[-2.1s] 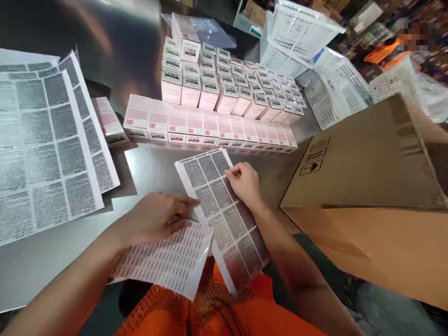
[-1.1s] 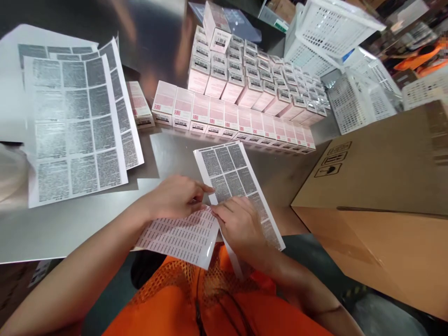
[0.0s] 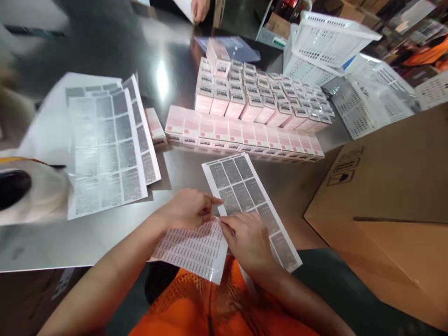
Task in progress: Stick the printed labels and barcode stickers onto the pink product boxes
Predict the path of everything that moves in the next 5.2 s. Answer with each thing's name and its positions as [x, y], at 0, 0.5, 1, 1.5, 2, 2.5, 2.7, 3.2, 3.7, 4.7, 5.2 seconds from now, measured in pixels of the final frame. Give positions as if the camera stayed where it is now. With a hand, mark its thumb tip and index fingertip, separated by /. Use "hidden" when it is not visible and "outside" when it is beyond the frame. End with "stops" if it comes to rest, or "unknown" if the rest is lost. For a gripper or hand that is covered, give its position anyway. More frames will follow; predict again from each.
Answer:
white sheet of small stickers: [192, 247] [197, 249] [204, 237] [192, 241] [193, 241] [192, 240] [191, 241] [192, 240] [192, 240] [189, 244] [188, 242]
left hand: [214, 218]/[202, 225] [216, 224]/[205, 225] [215, 219]/[208, 220] [212, 215]/[197, 221] [209, 215]/[193, 219] [209, 214]/[196, 220] [211, 214]/[197, 220] [212, 214]/[196, 221] [211, 214]/[197, 222] [201, 214]/[198, 222] [202, 214]/[199, 223]
right hand: [224, 221]/[222, 228] [230, 220]/[224, 228] [252, 211]/[254, 209] [248, 204]/[257, 196] [236, 205]/[243, 192] [236, 207]/[241, 192] [240, 205]/[247, 190] [249, 200]/[252, 208] [247, 201]/[250, 208] [218, 218]/[217, 224] [232, 217]/[228, 222]

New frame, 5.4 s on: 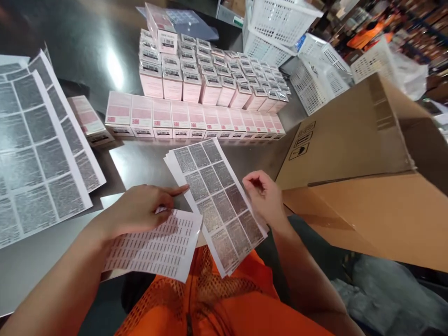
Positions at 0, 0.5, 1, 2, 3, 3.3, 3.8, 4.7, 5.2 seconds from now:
white sheet of small stickers: [154, 244] [153, 243] [153, 242] [155, 238] [158, 255] stops
left hand: [165, 211]/[164, 221] [167, 211]/[164, 221] [167, 210]/[164, 220] [167, 209]/[164, 219] [169, 220]/[165, 229] [170, 220]/[166, 229] [169, 222]/[172, 228] [170, 221]/[156, 230] [170, 221]/[157, 231]
right hand: [242, 182]/[241, 185] [231, 181]/[238, 172] [231, 183]/[237, 173] [227, 202]/[241, 179] [215, 221]/[217, 229] [216, 221]/[222, 224] [184, 225]/[179, 221] [187, 224]/[183, 226] [186, 224]/[183, 225]

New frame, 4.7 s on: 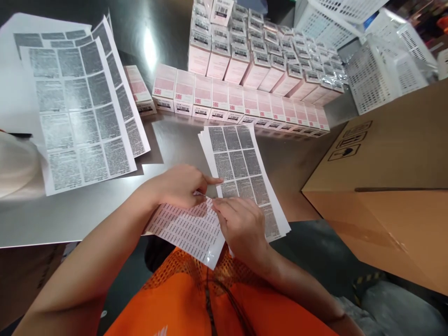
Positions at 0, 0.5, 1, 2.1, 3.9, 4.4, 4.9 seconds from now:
right hand: [218, 204]/[213, 205] [216, 205]/[213, 205] [217, 207]/[213, 204] [190, 176]/[192, 160] [250, 201]/[266, 191] [224, 204]/[217, 195] [246, 201]/[262, 192]

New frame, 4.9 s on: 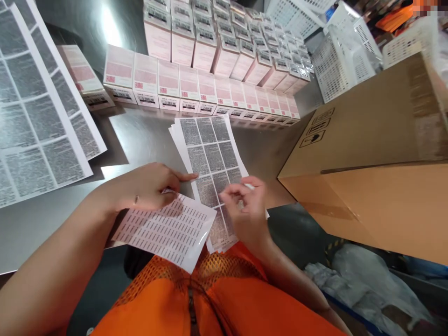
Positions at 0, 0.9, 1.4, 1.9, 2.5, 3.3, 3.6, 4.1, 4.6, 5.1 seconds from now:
white sheet of small stickers: [165, 229] [166, 226] [165, 228] [166, 225] [171, 220] [177, 213] [176, 213] [179, 232] [171, 228] [169, 226]
sheet of twelve printed labels: [215, 177] [215, 177] [215, 177] [215, 177] [215, 177] [215, 177] [215, 177] [217, 170] [211, 150] [207, 147]
right hand: [223, 195]/[238, 184] [233, 200]/[242, 193] [249, 194]/[262, 188] [246, 191]/[245, 199] [248, 187]/[257, 180] [204, 186]/[198, 183] [207, 189]/[198, 190] [241, 187]/[244, 186] [244, 207]/[251, 196] [234, 206]/[243, 195]

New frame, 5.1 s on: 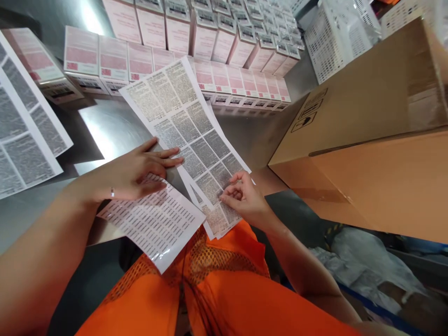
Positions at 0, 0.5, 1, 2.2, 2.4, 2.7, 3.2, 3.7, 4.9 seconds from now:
white sheet of small stickers: [153, 220] [154, 220] [152, 220] [149, 228] [147, 227] [147, 226] [147, 226] [147, 226] [150, 229]
sheet of twelve printed labels: [186, 135] [185, 135] [186, 136] [186, 136] [182, 133] [186, 135] [187, 133] [188, 137] [195, 144]
right hand: [222, 196]/[230, 184] [222, 198]/[230, 188] [235, 183]/[237, 189] [169, 190]/[168, 189] [171, 190]/[171, 193] [172, 191]/[171, 197] [191, 188]/[190, 191] [245, 174]/[253, 162] [229, 160]/[244, 141]

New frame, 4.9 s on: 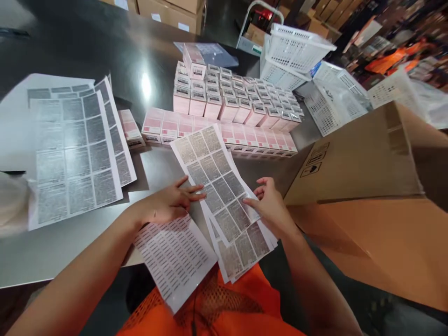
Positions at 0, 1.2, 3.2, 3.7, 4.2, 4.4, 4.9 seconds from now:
sheet of twelve printed labels: [216, 182] [129, 112] [56, 106] [52, 105] [68, 160] stops
left hand: [188, 211]/[182, 222] [188, 213]/[189, 216] unknown
right hand: [244, 198]/[257, 183] [174, 151]/[202, 143] [102, 142]/[135, 136] [102, 142]/[132, 137] [148, 148]/[164, 140] [213, 155]/[215, 159] [204, 174]/[208, 182]

